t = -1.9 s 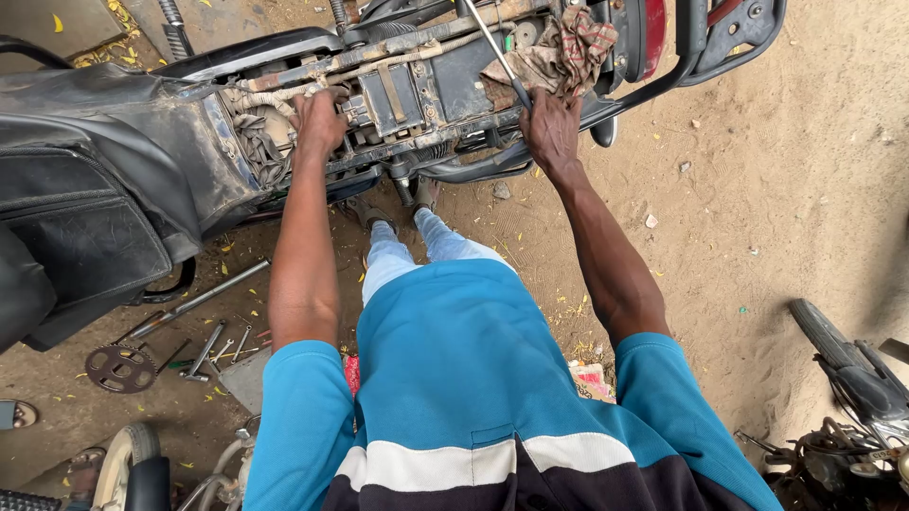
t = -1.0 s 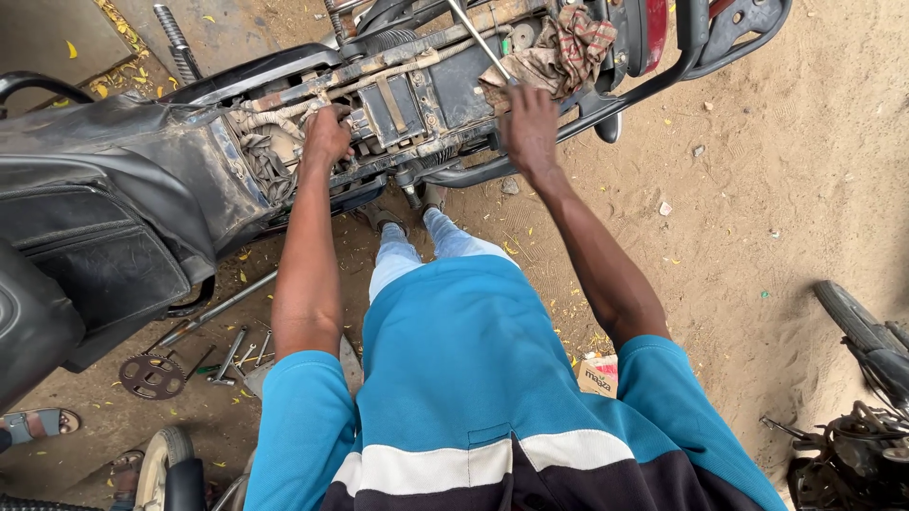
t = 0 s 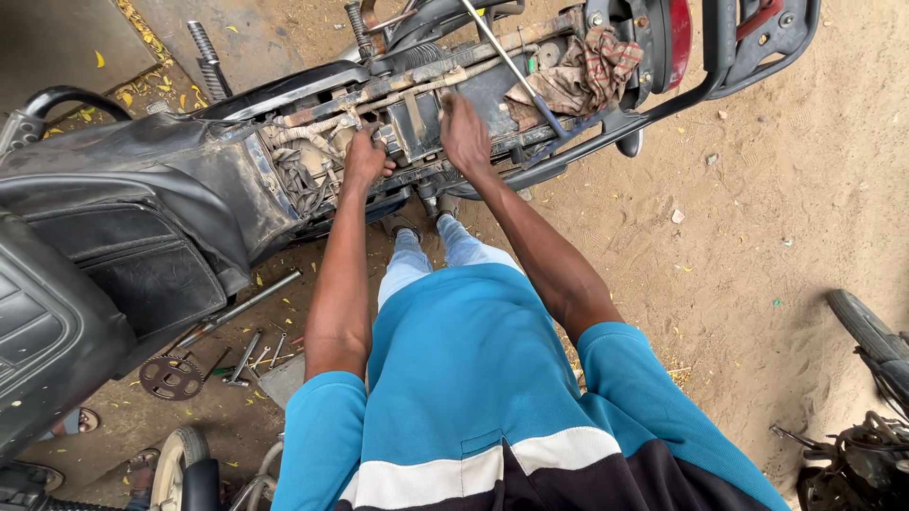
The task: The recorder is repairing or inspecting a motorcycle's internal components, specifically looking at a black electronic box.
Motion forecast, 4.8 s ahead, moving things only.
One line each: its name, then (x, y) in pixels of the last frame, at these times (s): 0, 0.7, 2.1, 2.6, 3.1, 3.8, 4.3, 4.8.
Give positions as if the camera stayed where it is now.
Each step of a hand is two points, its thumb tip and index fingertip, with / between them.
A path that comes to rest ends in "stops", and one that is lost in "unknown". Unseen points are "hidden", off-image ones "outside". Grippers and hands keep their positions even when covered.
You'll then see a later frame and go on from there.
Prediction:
black electronic box: (416, 122) (415, 162) (332, 282) (371, 309) (387, 292) (381, 296) (384, 291) (392, 292)
left hand: (383, 147)/(378, 124) (379, 176)/(385, 148) (337, 281)/(313, 256) (382, 323)/(335, 292) (374, 278)/(363, 268) (370, 277)/(362, 268) (371, 274)/(361, 266) (380, 274)/(370, 266)
right hand: (449, 108)/(449, 97) (424, 169)/(434, 143) (366, 249)/(369, 241) (375, 270)/(369, 259) (389, 261)/(387, 246) (375, 259)/(366, 254) (389, 249)/(375, 249) (388, 260)/(375, 245)

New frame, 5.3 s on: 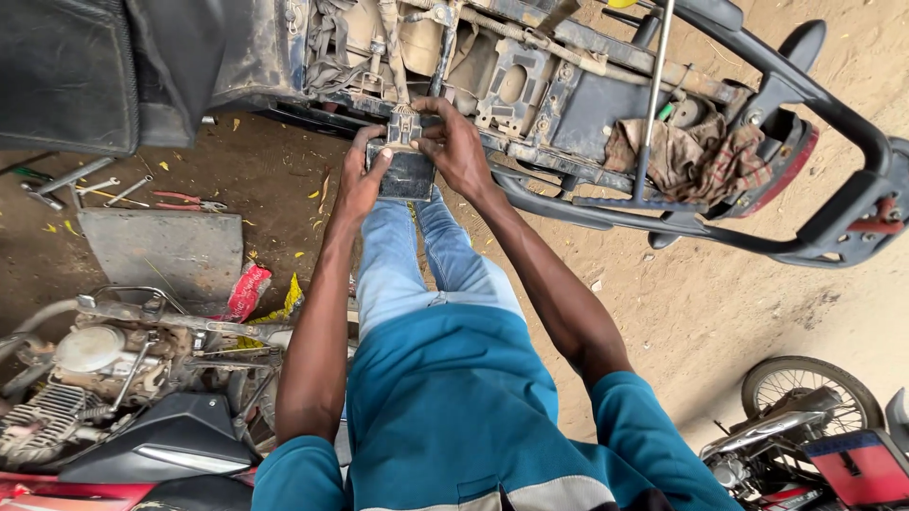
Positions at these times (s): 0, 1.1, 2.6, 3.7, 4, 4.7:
left hand: (391, 155)/(385, 129) (395, 149)/(390, 140) (383, 138)/(389, 131) stops
right hand: (414, 144)/(414, 105) (406, 154)/(405, 126) (406, 151)/(409, 115) (405, 131)/(415, 110) (405, 129)/(416, 112) (407, 132)/(413, 104)

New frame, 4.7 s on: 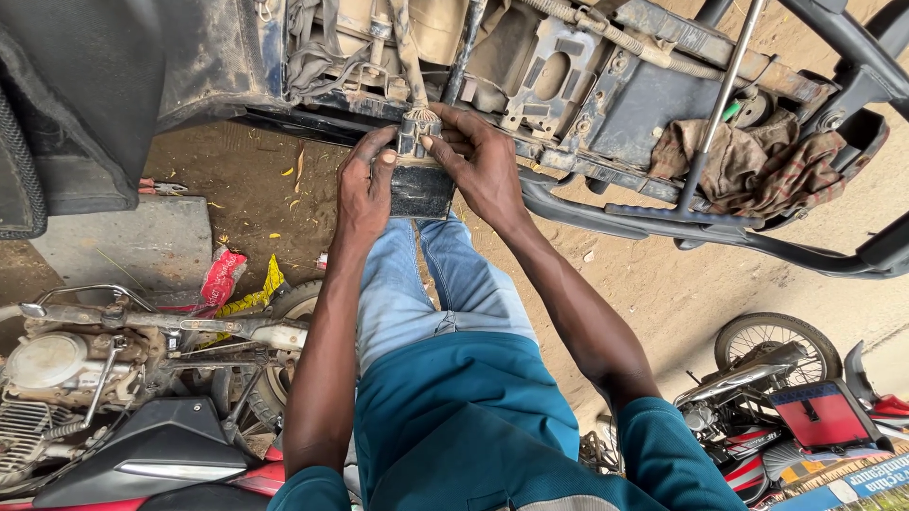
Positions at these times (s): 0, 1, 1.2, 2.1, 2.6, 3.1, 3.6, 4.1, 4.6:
black electronic box: (418, 187) (418, 188) (417, 187) (416, 188) (422, 193) (425, 194) (425, 198) (428, 195) (435, 195)
left hand: (393, 148)/(396, 131) (398, 149)/(394, 131) (399, 148)/(392, 130) (394, 150)/(392, 133) (391, 151)/(395, 141) (395, 154)/(402, 156) (415, 145)/(415, 137) (414, 142)/(417, 140) (418, 142)/(423, 133)
right hand: (428, 144)/(434, 104) (427, 140)/(430, 113) (428, 137)/(429, 109) (415, 158)/(435, 141) (443, 147)/(446, 112) (439, 145)/(432, 150) (437, 141)/(431, 149) (434, 140)/(434, 147) (445, 135)/(445, 146)

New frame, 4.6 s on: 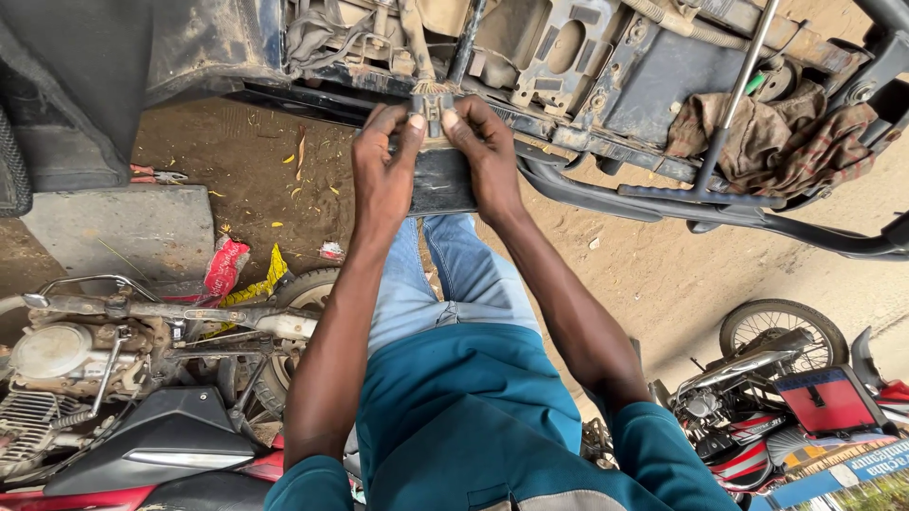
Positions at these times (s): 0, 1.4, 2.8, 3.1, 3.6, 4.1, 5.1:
black electronic box: (436, 179) (440, 177) (392, 163) (378, 168) (387, 162) (396, 157) (439, 169)
left hand: (420, 123)/(425, 114) (406, 132)/(411, 86) (391, 152)/(442, 118) (372, 152)/(412, 130) (406, 144)/(448, 119) (416, 158)/(437, 138) (411, 136)/(411, 119)
right hand: (448, 116)/(448, 128) (442, 173)/(460, 84) (328, 223)/(311, 202) (330, 228)/(311, 207) (335, 230)/(315, 203) (333, 227)/(319, 205) (473, 191)/(487, 161)

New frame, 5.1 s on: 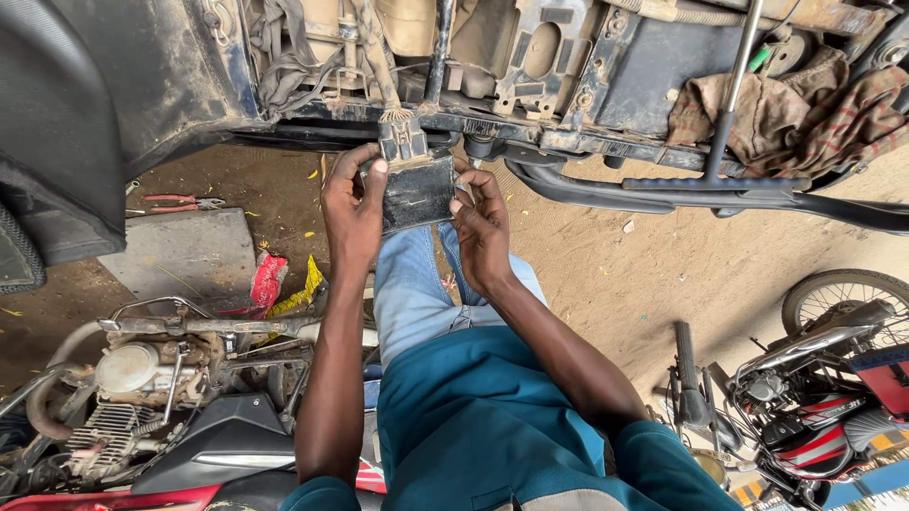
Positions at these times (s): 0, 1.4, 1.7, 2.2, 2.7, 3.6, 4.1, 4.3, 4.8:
black electronic box: (415, 193) (395, 185) (391, 185) (395, 188) (400, 186) stops
right hand: (453, 210)/(461, 179) (401, 162)/(395, 127) (394, 156)/(398, 128) (410, 161)/(408, 130) (727, 143)/(735, 134) outside outside outside (597, 138)/(593, 128)

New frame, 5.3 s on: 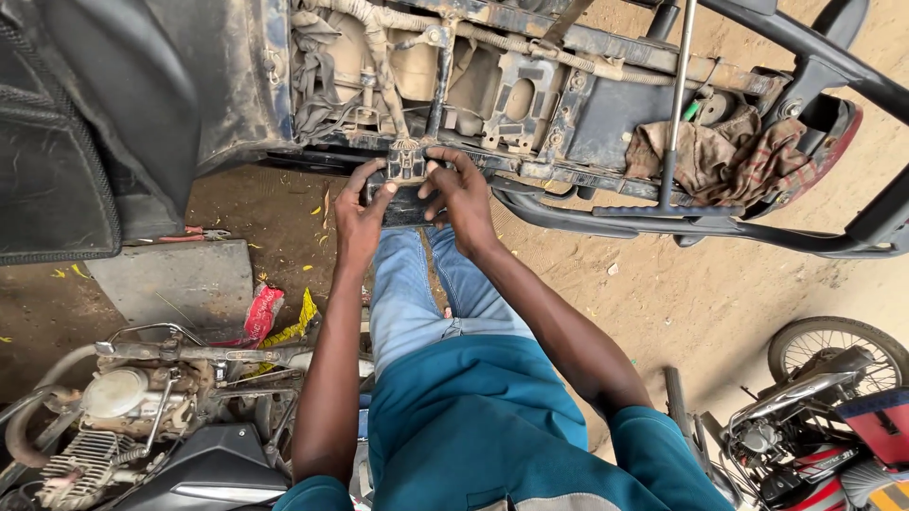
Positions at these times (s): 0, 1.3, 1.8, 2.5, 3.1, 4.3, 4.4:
black electronic box: (405, 203) (388, 179) (387, 174) (387, 175) (388, 174) (401, 191) (400, 191)
right hand: (432, 168)/(433, 152) (409, 161)/(417, 141) (411, 152)/(408, 139) (411, 154)/(402, 141) (402, 172)/(406, 138) (408, 174)/(411, 162) (406, 176)/(412, 158)

